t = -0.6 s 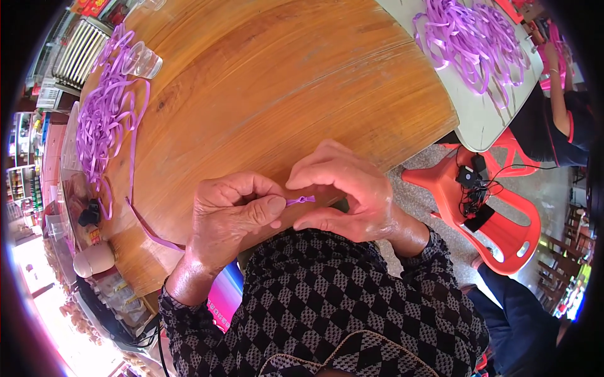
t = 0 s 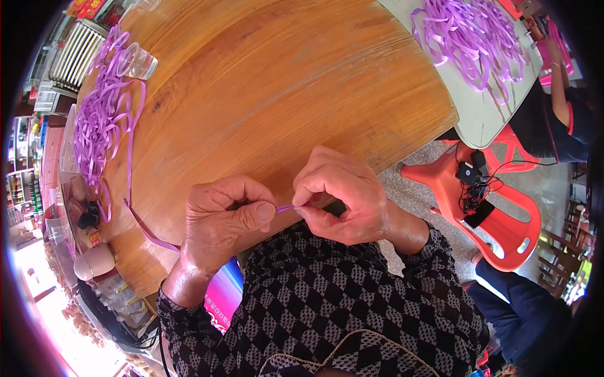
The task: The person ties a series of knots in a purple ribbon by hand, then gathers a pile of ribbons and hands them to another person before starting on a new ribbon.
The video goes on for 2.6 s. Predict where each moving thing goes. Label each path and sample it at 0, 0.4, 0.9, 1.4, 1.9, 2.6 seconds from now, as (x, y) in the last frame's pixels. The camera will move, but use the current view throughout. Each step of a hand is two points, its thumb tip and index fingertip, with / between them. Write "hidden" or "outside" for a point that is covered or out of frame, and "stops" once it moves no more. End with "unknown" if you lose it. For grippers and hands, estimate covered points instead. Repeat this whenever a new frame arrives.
purple ribbon: (284, 207) (289, 206) (289, 233) (279, 207) (307, 207) (218, 204)
left hand: (273, 205)/(271, 204) (275, 201)/(274, 200) (276, 231)/(268, 231) (266, 211)/(259, 211) (288, 223)/(283, 218) (207, 217)/(211, 206)
right hand: (305, 204)/(305, 199) (288, 224)/(296, 198) (311, 242)/(318, 227) (313, 209)/(299, 187) (352, 166)/(347, 161) (277, 158)/(246, 131)

